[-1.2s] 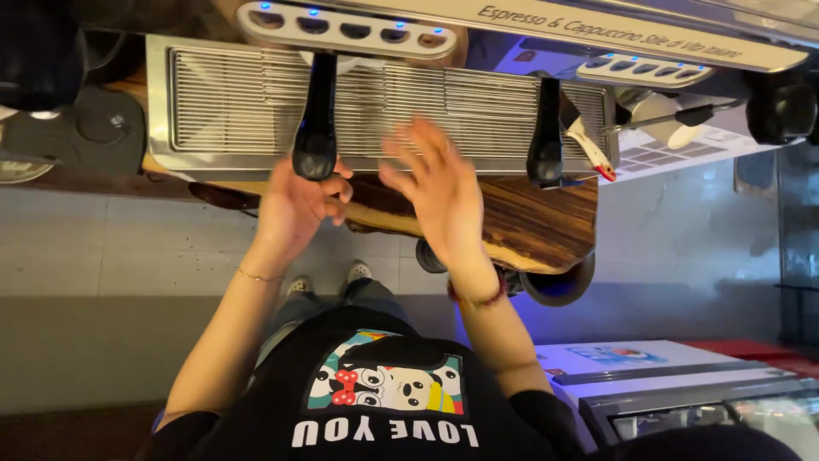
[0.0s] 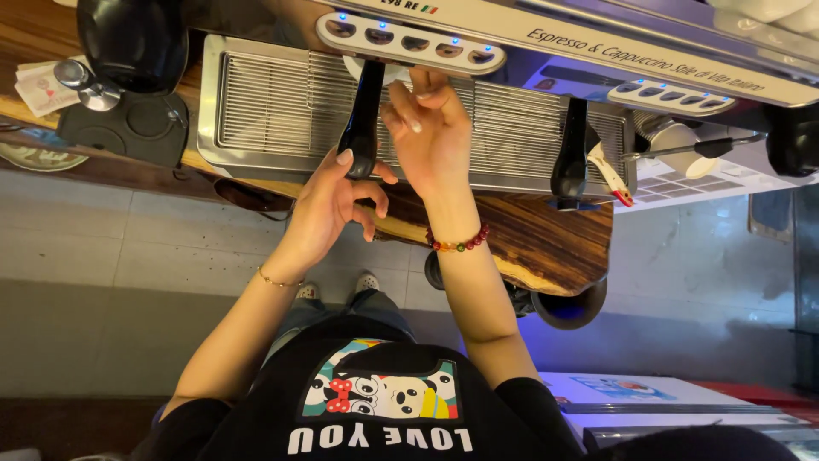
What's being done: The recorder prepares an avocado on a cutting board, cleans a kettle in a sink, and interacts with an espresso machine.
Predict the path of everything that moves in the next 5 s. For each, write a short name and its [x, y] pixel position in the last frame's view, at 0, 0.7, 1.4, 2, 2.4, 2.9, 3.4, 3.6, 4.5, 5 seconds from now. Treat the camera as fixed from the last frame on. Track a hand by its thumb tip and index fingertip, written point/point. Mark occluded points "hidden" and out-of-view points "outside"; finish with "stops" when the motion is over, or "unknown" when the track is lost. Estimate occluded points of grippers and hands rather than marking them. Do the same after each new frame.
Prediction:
black-handled portafilter: [573, 141] [573, 141] [513, 134] [549, 148] [539, 152] [580, 126] [546, 135] stops
left hand: [342, 151]/[375, 147] [346, 141]/[380, 134] [324, 145]/[383, 131] [453, 200]/[469, 197] [577, 216]/[592, 178] [535, 193]/[539, 174] [494, 178]/[495, 166] [470, 174]/[470, 164] [577, 169]/[576, 167] [589, 178]/[593, 173]
right hand: [425, 97]/[433, 93] [621, 148]/[569, 135] [489, 134]/[488, 146] [537, 176]/[547, 159] [541, 210]/[518, 195] [589, 146]/[607, 113] [516, 149]/[515, 140] [514, 149]/[515, 142] [512, 146]/[511, 146] [515, 157]/[514, 153]

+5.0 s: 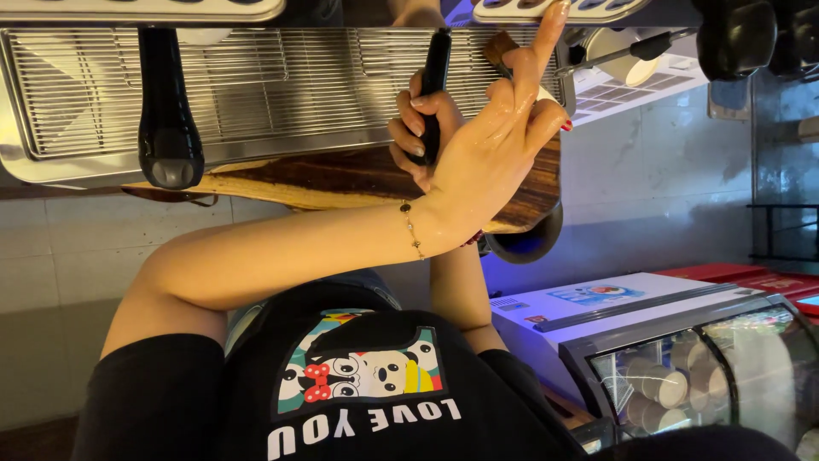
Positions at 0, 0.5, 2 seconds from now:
left hand: [504, 114]/[506, 108] [544, 108]/[508, 118] unknown
right hand: [419, 101]/[417, 95] [430, 112]/[426, 108] [480, 102]/[475, 85]

